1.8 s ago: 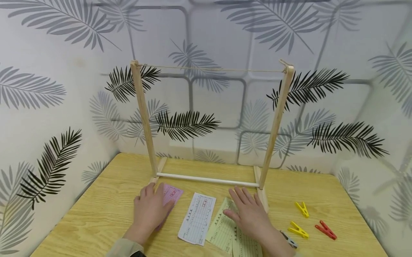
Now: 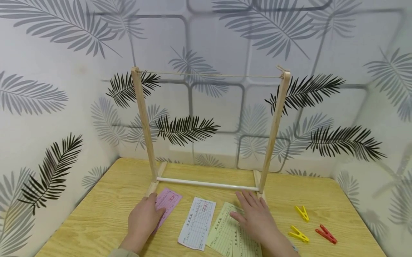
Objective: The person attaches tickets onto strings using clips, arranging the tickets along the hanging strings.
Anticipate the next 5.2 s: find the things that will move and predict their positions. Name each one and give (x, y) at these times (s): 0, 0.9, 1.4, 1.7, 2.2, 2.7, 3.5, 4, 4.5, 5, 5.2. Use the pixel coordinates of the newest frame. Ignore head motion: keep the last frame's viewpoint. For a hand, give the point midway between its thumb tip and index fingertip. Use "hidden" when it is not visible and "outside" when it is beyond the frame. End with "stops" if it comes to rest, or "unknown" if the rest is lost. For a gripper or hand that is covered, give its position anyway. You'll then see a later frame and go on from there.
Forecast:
pink ticket: (165, 206) (165, 207) (163, 208) (161, 207) (161, 208) (163, 194) (177, 177) stops
grey clip: (295, 248) (295, 248) (295, 248) (295, 248) (295, 248) (295, 248) (295, 248) (295, 248) (295, 248) (284, 246) (285, 244)
left hand: (165, 197) (164, 205) (164, 206) (165, 203) (164, 196) (169, 183) (182, 171) stops
right hand: (233, 196) (253, 199) (264, 202) (270, 208) (282, 213) (286, 216) (283, 224) (279, 226) (274, 232) (278, 234) (280, 233)

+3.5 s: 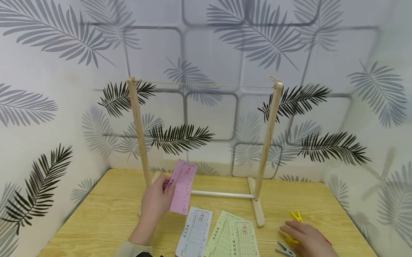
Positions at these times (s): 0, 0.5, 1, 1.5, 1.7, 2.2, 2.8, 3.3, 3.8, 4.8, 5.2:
pink ticket: (182, 187) (182, 186) (183, 186) (182, 187) (182, 186) (182, 186) (181, 184) (181, 183) (179, 182) (172, 172) (161, 162)
grey clip: (285, 250) (285, 250) (285, 250) (283, 252) (283, 250) (279, 244) (279, 242) (278, 241) (271, 227) (248, 179) (230, 151)
left hand: (178, 179) (178, 179) (179, 179) (178, 179) (178, 179) (178, 179) (177, 176) (177, 176) (175, 175) (170, 167) (160, 159)
right hand: (279, 230) (275, 232) (271, 238) (275, 240) (276, 239) (276, 235) (276, 231) (279, 230) (271, 216) (252, 169) (234, 143)

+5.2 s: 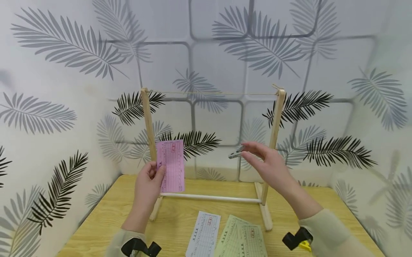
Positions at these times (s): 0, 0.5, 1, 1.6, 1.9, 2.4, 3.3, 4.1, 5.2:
pink ticket: (171, 166) (165, 155) (164, 147) (166, 141) (166, 137) (166, 133) (168, 125) stops
grey clip: (236, 153) (214, 124) (202, 106) (188, 94) (179, 88) (170, 86) (165, 89) (165, 92) (164, 94)
left hand: (169, 163) (163, 152) (162, 144) (162, 138) (161, 134) (160, 130) (162, 125) stops
right hand: (240, 147) (218, 120) (206, 100) (191, 90) (182, 85) (173, 80) (165, 83) (165, 86) (165, 88)

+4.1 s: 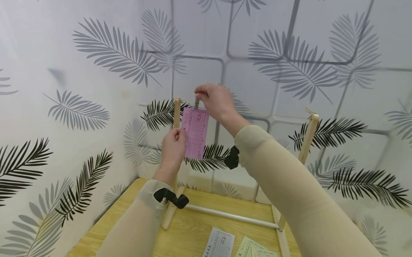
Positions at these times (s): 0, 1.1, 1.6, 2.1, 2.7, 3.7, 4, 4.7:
left hand: (188, 132) (187, 132) (186, 132) (183, 135) (186, 145) (215, 184) (217, 193) (216, 206)
right hand: (197, 96) (197, 99) (199, 99) (206, 104) (224, 110) (255, 175) (265, 190) (283, 215)

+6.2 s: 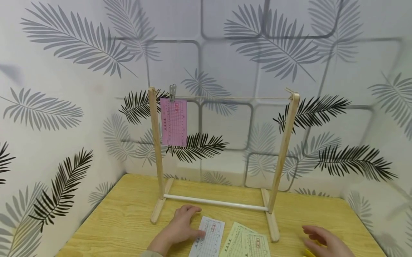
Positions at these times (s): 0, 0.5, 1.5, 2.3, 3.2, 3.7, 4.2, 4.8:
white ticket: (207, 238) (207, 239) (204, 235) (202, 233) (200, 228) stops
left hand: (205, 214) (204, 218) (202, 216) (202, 212) (199, 215) (195, 218) (195, 221) (192, 218)
right hand: (295, 225) (304, 237) (307, 244) stops

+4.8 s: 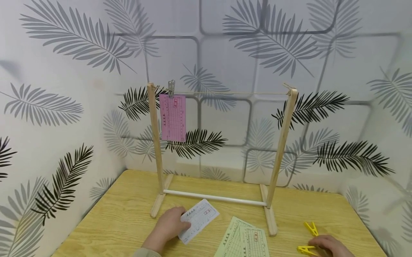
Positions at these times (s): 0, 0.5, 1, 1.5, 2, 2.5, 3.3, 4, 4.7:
white ticket: (197, 221) (196, 223) (197, 220) (198, 209) (196, 195) (195, 182) (197, 165) (200, 151) (200, 137)
yellow clip: (306, 250) (306, 249) (307, 244) (307, 235) (301, 220) (289, 194) (257, 154) (235, 115) (216, 91)
left hand: (191, 213) (190, 213) (189, 209) (189, 201) (188, 192) (188, 181) (190, 168) (192, 155) (194, 144)
right hand: (303, 239) (306, 240) (303, 233) (302, 224) (297, 210) (286, 184) (258, 147) (236, 110) (216, 87)

